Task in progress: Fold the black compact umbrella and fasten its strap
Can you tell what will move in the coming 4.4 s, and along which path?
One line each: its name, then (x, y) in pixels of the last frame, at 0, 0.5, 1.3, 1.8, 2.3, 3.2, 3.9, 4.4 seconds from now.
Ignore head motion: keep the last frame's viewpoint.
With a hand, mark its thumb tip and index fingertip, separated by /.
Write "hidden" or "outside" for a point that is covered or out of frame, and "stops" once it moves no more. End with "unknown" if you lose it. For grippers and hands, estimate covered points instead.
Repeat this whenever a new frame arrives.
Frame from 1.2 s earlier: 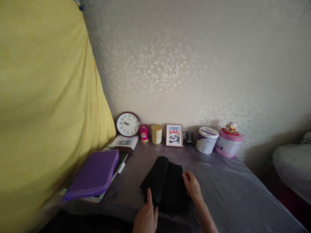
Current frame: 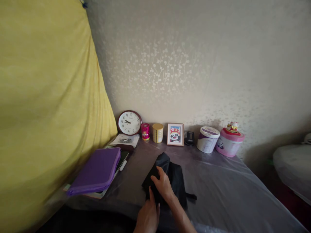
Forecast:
left hand: (156, 202)/(150, 189) (155, 209)/(151, 190) (155, 204)/(155, 193) (156, 203)/(150, 187) (155, 204)/(151, 188) (156, 200)/(149, 187) stops
right hand: (154, 176)/(155, 167) (151, 178)/(152, 169) (153, 183)/(148, 182) (157, 164)/(154, 164) (146, 179)/(147, 184) (181, 176)/(180, 177) (165, 161)/(165, 159) (155, 164)/(157, 159)

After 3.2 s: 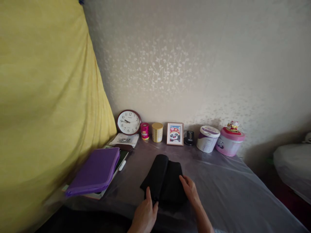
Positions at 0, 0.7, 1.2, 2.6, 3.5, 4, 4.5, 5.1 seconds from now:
right hand: (180, 176)/(179, 177) (165, 161)/(164, 159) (154, 164)/(157, 159) (159, 158)/(156, 155) (179, 175)/(177, 173) (178, 173)/(178, 174) (177, 170)/(177, 172) (179, 169)/(177, 173)

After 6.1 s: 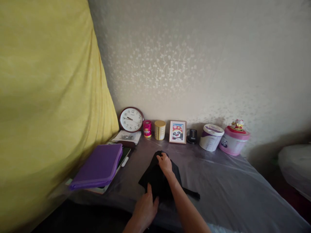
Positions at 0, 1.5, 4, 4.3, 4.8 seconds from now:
black compact umbrella: (158, 177) (158, 176) (165, 179) stops
right hand: (158, 156)/(160, 154) (158, 161)/(155, 158) (185, 171)/(183, 174) (181, 173)/(181, 169) (160, 162)/(161, 157)

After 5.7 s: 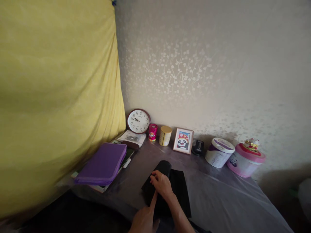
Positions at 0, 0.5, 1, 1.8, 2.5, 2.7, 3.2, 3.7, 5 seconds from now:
left hand: (154, 220)/(155, 193) (152, 214)/(151, 191) (152, 214)/(149, 191) (153, 215)/(150, 191) (154, 215)/(149, 192) (153, 214)/(149, 192) (153, 214)/(148, 195) (154, 217)/(156, 193) (153, 214)/(152, 200)
right hand: (153, 176)/(151, 175) (158, 176)/(153, 176) (162, 161)/(160, 160) (186, 180)/(184, 180) (175, 177)/(174, 180) (163, 170)/(164, 169) (156, 173)/(159, 168) (153, 176)/(151, 174) (148, 189)/(143, 193)

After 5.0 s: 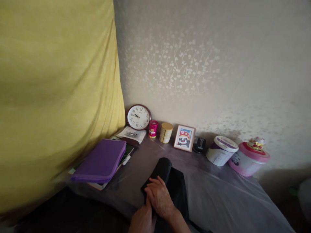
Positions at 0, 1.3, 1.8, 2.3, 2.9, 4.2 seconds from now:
left hand: (153, 213)/(151, 199) (152, 211)/(148, 192) (153, 211)/(148, 192) (151, 212)/(145, 193) (150, 215)/(150, 189) (150, 208)/(146, 188)
right hand: (148, 188)/(143, 192) (180, 175)/(178, 178) (166, 163)/(165, 163) (154, 167)/(155, 164) (156, 180)/(152, 179) (179, 181)/(175, 180)

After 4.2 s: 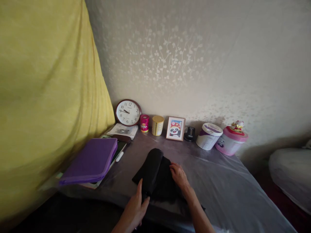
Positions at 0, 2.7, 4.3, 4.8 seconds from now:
left hand: (147, 195)/(141, 179) (153, 198)/(146, 187) (149, 202)/(141, 188) (151, 206)/(147, 183)
right hand: (173, 168)/(169, 167) (185, 175)/(182, 175) (144, 171)/(144, 164) (144, 172)/(145, 165)

